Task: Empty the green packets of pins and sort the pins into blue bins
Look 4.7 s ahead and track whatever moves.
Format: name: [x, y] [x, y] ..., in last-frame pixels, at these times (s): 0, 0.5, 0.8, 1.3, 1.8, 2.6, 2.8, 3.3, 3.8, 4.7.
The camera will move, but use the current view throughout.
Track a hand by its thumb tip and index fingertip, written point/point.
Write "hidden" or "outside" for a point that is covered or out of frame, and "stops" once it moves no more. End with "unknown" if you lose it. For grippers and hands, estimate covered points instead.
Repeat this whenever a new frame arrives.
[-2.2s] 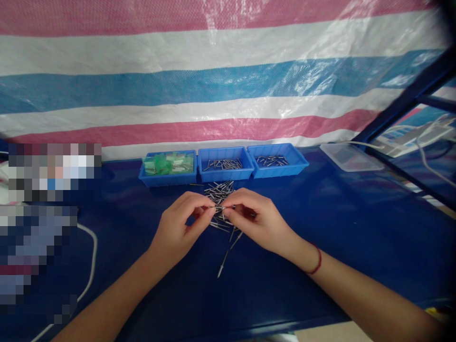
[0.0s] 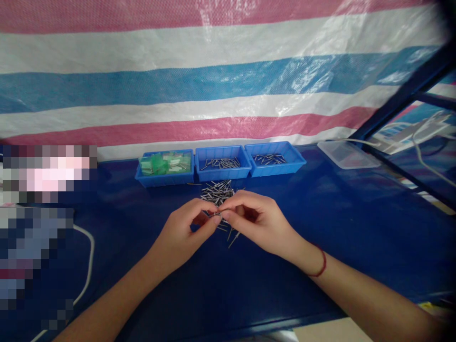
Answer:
thin metal pin: [218, 214] [256, 160] hidden hidden hidden hidden hidden hidden hidden hidden
thin metal pin: [234, 238] [234, 238] [234, 238] [236, 245] [230, 236] [217, 215] [218, 214] [222, 209] [258, 164] hidden
left hand: [218, 218]/[219, 215] [228, 237]/[231, 227] [233, 252]/[227, 242] [226, 240]/[225, 237] [217, 222]/[215, 225] [216, 217]/[214, 217] [216, 215]/[216, 217] [212, 212]/[214, 214] [211, 218]/[215, 212] [213, 210]/[213, 213]
right hand: [225, 214]/[220, 213] [257, 169]/[259, 175] [275, 155]/[272, 161] [240, 184]/[239, 190] [228, 214]/[226, 219] [220, 222]/[215, 223] [220, 222]/[216, 223] [224, 213]/[225, 210] [261, 161]/[257, 168] [225, 211]/[219, 206]

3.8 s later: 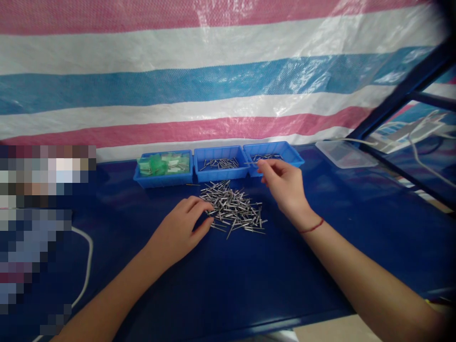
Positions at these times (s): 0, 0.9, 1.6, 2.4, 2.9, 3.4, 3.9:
thin metal pin: hidden [213, 209] [217, 214] [271, 152] hidden hidden hidden
thin metal pin: hidden [214, 231] [214, 231] [214, 231] [214, 223] [215, 215] [213, 215]
left hand: [210, 219]/[214, 213] [212, 211]/[213, 214] [215, 218]/[215, 215] [205, 227]/[221, 226] [213, 222]/[218, 223] [219, 219]/[222, 221] [220, 221]/[218, 218]
right hand: [260, 162]/[256, 168] [224, 212]/[218, 207] [222, 217]/[217, 217] [265, 157]/[262, 166] [239, 188]/[235, 192] [220, 220]/[215, 215] [222, 219]/[215, 216]

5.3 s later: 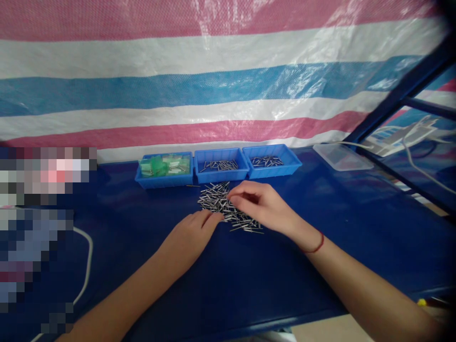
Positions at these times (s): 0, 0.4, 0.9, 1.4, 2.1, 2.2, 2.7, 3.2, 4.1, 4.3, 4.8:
thin metal pin: hidden hidden hidden hidden hidden hidden hidden [205, 227] [218, 213] [217, 212] [222, 209]
left hand: [212, 228]/[221, 221] [215, 220]/[212, 201] [216, 215]/[216, 213] [213, 213]/[212, 209] [216, 214]/[216, 214] [217, 216]/[218, 216] [206, 211]/[213, 203] [206, 212]/[209, 211] [214, 215]/[214, 214] stops
right hand: [231, 201]/[227, 202] [223, 212]/[217, 214] [217, 218]/[212, 217] [219, 214]/[213, 217] [225, 216]/[226, 219] [226, 216]/[227, 224] [273, 155]/[273, 159] [231, 200]/[226, 199] [217, 221]/[215, 223] [219, 217]/[216, 219] [225, 215]/[219, 214]

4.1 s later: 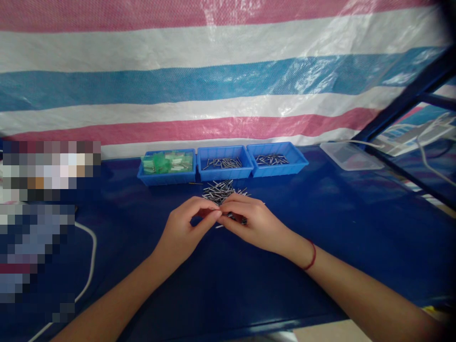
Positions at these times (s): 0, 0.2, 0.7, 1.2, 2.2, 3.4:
thin metal pin: [221, 212] [220, 210] [225, 208] [246, 172] hidden hidden
left hand: [217, 214]/[217, 212] [217, 213]/[218, 210] [216, 213]/[217, 211] [211, 213]/[212, 198] [219, 210]/[217, 215] [215, 216]/[214, 216]
right hand: [220, 220]/[218, 222] [222, 216]/[219, 218] [228, 214]/[223, 213] [256, 175]/[255, 180] [221, 217]/[218, 214] [224, 215]/[217, 217]

